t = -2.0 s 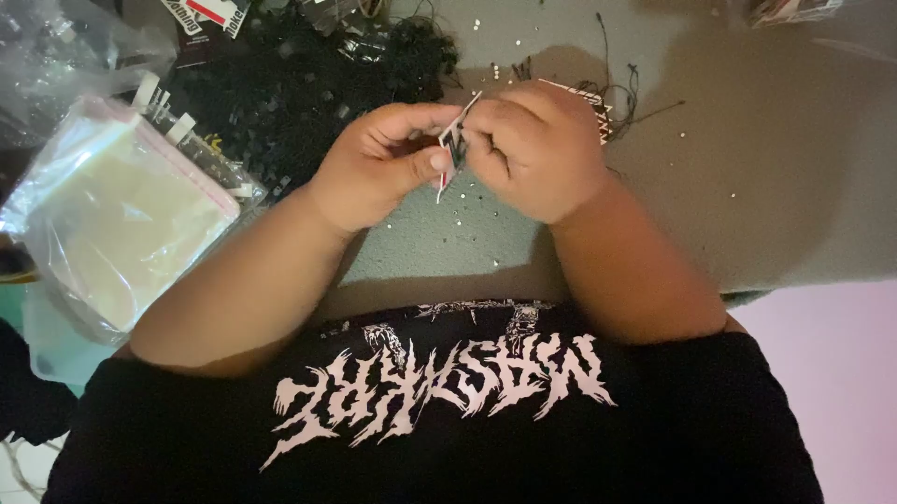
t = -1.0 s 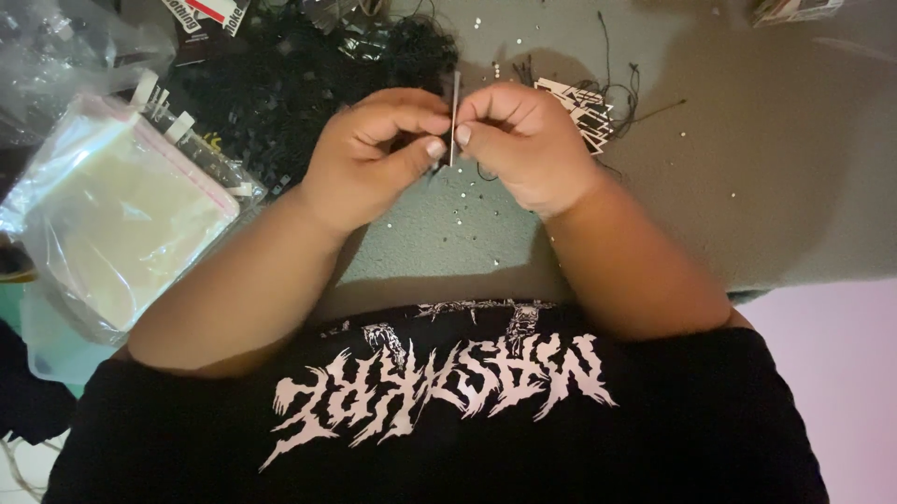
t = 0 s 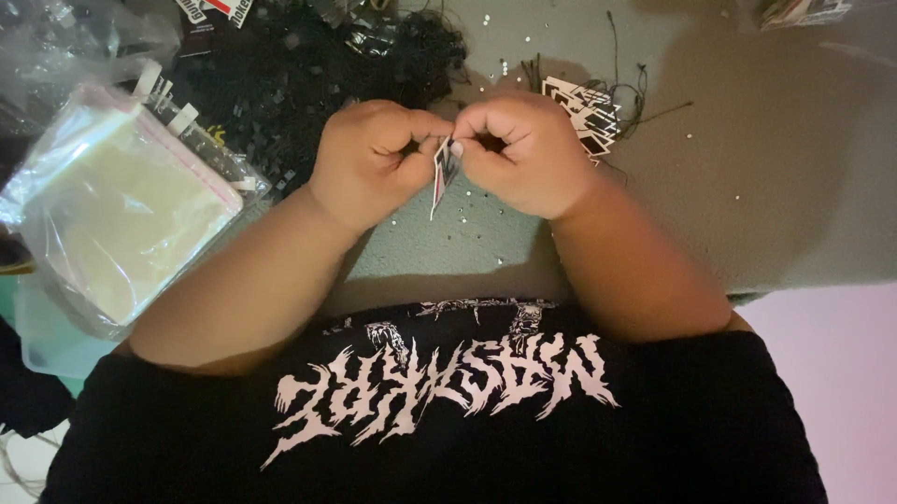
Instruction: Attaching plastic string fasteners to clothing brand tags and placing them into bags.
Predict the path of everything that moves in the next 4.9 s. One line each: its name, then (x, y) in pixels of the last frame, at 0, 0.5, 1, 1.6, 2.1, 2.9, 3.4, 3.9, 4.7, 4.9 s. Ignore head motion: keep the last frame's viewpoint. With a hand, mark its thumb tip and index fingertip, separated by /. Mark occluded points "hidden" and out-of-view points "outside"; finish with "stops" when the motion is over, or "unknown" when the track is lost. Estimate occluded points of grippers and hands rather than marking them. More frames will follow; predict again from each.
black, white and red brand tag: (443, 174) (459, 175) (463, 97) (472, 98) (463, 109) (460, 113) (460, 119) (458, 118) (447, 137) (459, 118)
black string fastener: hidden hidden hidden hidden hidden hidden hidden hidden (462, 153) (485, 164)
left hand: (429, 146)/(454, 130) (445, 148)/(452, 133) (419, 114)/(414, 121) (444, 128)/(458, 121) (446, 144)/(460, 108) (450, 156)/(450, 125) (446, 139)/(456, 148) (445, 138)/(447, 140) (432, 145)/(431, 149) (453, 155)/(455, 111)
right hand: (457, 140)/(460, 152) (471, 138)/(469, 154) (519, 79)/(515, 82) (470, 123)/(471, 140) (477, 121)/(474, 141) (462, 130)/(462, 159) (456, 132)/(464, 153) (464, 139)/(468, 153) (470, 152)/(467, 162) (473, 122)/(477, 129)

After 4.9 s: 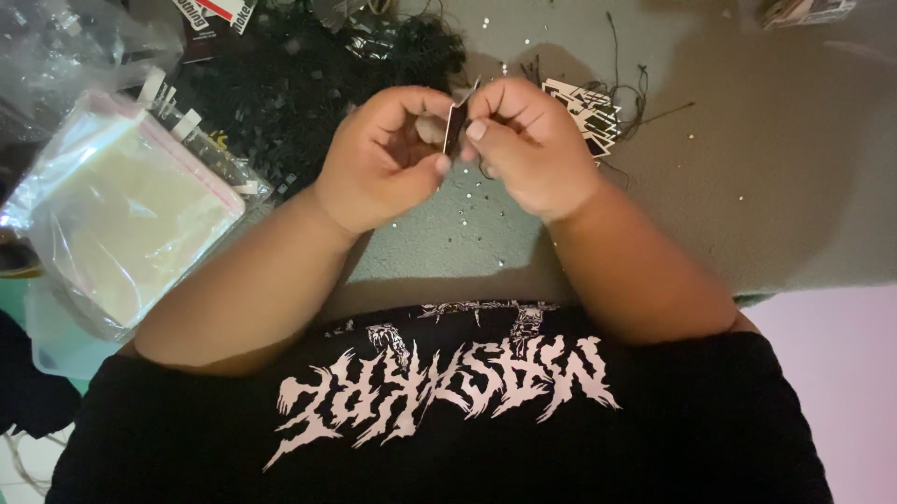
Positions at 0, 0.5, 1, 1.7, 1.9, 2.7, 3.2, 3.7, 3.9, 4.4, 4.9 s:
black, white and red brand tag: (457, 123) (406, 189) (422, 202) (419, 200) (420, 203) (406, 169) (430, 154) (439, 153) (444, 149) (455, 161) (455, 171)
black string fastener: (484, 168) (462, 113) (474, 187) hidden hidden (473, 117) hidden hidden hidden hidden hidden
left hand: (452, 160)/(453, 117) (423, 130)/(435, 117) (445, 140)/(451, 143) (448, 138)/(445, 157) (445, 141)/(445, 154) (392, 97)/(414, 104) (408, 97)/(416, 94) (431, 144)/(453, 111) (431, 155)/(448, 113) (459, 166)/(469, 124) (454, 161)/(470, 130)
right hand: (471, 127)/(475, 134) (482, 110)/(479, 126) (490, 127)/(461, 141) (463, 142)/(438, 122) (452, 140)/(431, 123) (489, 114)/(491, 134) (459, 151)/(458, 166) (456, 133)/(459, 149) (456, 135)/(461, 153) (461, 149)/(474, 177) (472, 148)/(482, 176)

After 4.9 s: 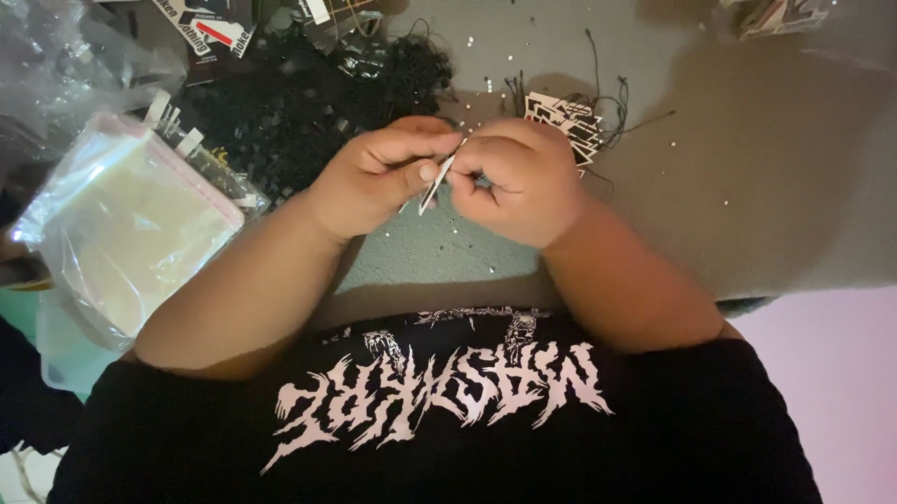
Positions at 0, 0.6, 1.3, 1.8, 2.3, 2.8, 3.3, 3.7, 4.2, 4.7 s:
black, white and red brand tag: (440, 176) (436, 165) (443, 181) (440, 197) (436, 192) (433, 180) (430, 160) (428, 160) (430, 166) (433, 158)
black string fastener: hidden hidden hidden hidden hidden hidden (481, 187) (480, 191) (475, 193) (457, 189)
left hand: (441, 167)/(455, 137) (431, 143)/(457, 134) (441, 171)/(451, 134) (445, 177)/(449, 156) (437, 168)/(443, 160) (414, 144)/(446, 140) (432, 158)/(446, 141) (427, 158)/(440, 152) (437, 161)/(441, 156) (432, 153)/(451, 136)
right hand: (455, 153)/(464, 180) (462, 137)/(463, 157) (473, 147)/(466, 157) (454, 162)/(459, 176) (447, 162)/(451, 165) (445, 150)/(442, 141) (448, 141)/(444, 130) (443, 150)/(442, 147) (439, 156)/(445, 151) (448, 140)/(453, 152)

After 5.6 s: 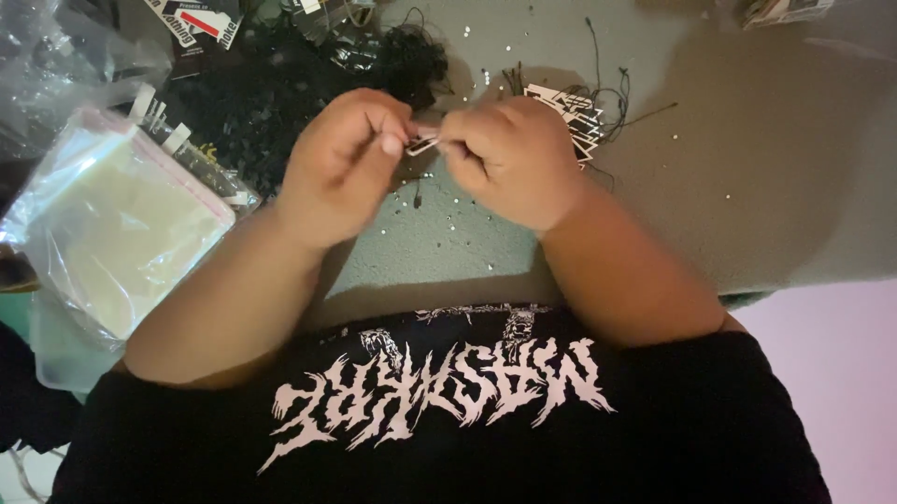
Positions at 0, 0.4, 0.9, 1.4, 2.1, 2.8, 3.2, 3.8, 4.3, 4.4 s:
black, white and red brand tag: (422, 140) (415, 142) (418, 158) (446, 172) (496, 186) (555, 151) (556, 168) hidden hidden hidden
black string fastener: (419, 175) (387, 175) (445, 225) (461, 147) hidden hidden hidden hidden hidden hidden
stack of strung brand tags: (569, 120) (569, 120) (569, 120) (569, 120) (569, 120) (556, 143) (557, 156) (480, 161) (412, 141) (408, 140)
left hand: (399, 135)/(398, 152) (330, 184)/(338, 190) (401, 241)/(419, 234) (436, 167)/(434, 169) (473, 204)/(488, 192) (462, 190)/(474, 165) (466, 194)/(477, 170) (461, 234)/(461, 144) (424, 143)/(411, 103) (417, 136)/(410, 109)
right hand: (457, 129)/(453, 157) (454, 140)/(463, 156) (433, 190)/(434, 185) (507, 112)/(504, 113) (518, 172)/(525, 174) (563, 156)/(587, 125) (542, 188)/(590, 78) (485, 169)/(506, 138) (448, 216)/(421, 97) (444, 228)/(413, 89)

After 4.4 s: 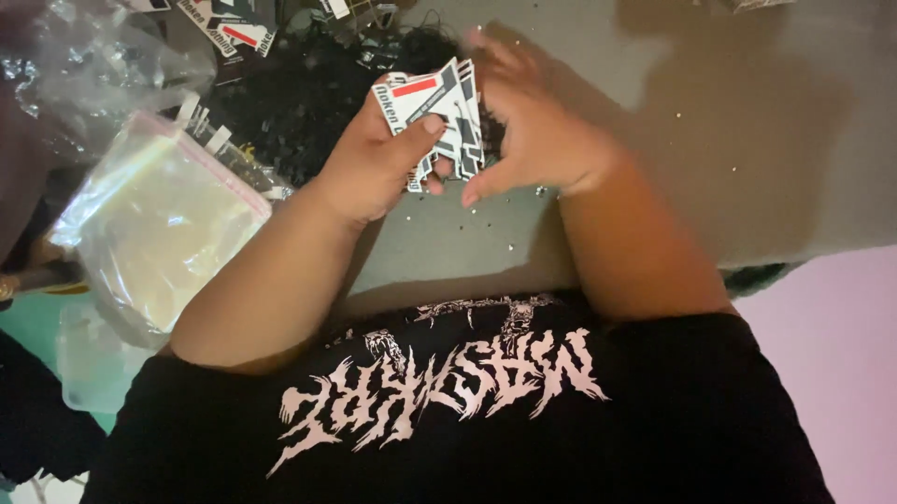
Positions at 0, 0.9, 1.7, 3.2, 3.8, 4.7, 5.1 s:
stack of strung brand tags: (432, 122) (388, 78) (425, 112) (436, 128) (441, 141) (458, 180) (477, 176)
left hand: (439, 120)/(428, 99) (394, 108)/(363, 75) (438, 154)/(407, 118) (442, 150)/(427, 121) (459, 165)/(444, 142) (456, 192)/(463, 172) (440, 200)/(446, 99)
right hand: (464, 208)/(431, 81) (499, 90)/(531, 124) (429, 165)/(427, 119) (458, 198)/(446, 75) (459, 160)/(444, 101) (449, 163)/(448, 150) (438, 192)/(464, 134)

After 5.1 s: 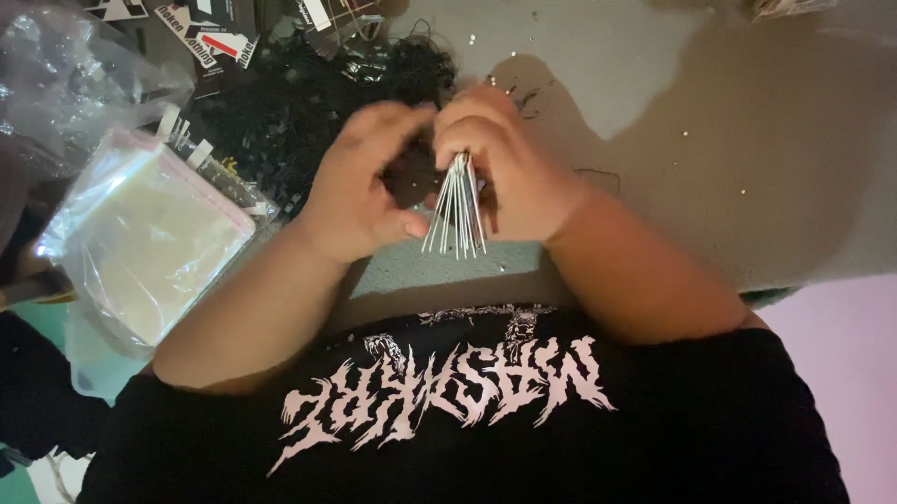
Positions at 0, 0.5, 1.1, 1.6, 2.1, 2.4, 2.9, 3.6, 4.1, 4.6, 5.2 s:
stack of strung brand tags: (455, 204) (419, 188) (411, 167) (404, 152) (409, 157) (412, 157) (407, 154) (408, 149) (408, 152) (405, 148) (405, 142)
left hand: (414, 230)/(429, 116) (453, 197)/(471, 138) (441, 187)/(423, 126) (431, 179)/(410, 112) (428, 184)/(413, 116) (422, 178)/(411, 115) (425, 175)/(406, 112) (431, 178)/(408, 110) (424, 179)/(408, 108) (426, 178)/(405, 107) (424, 177)/(400, 104)
right hand: (421, 212)/(445, 156) (421, 266)/(402, 112) (422, 271)/(424, 107) (434, 181)/(428, 101) (441, 184)/(430, 105) (452, 166)/(439, 102) (451, 163)/(438, 157) (428, 200)/(436, 171) (442, 181)/(446, 181) (433, 183)/(438, 175) (462, 165)/(442, 185)

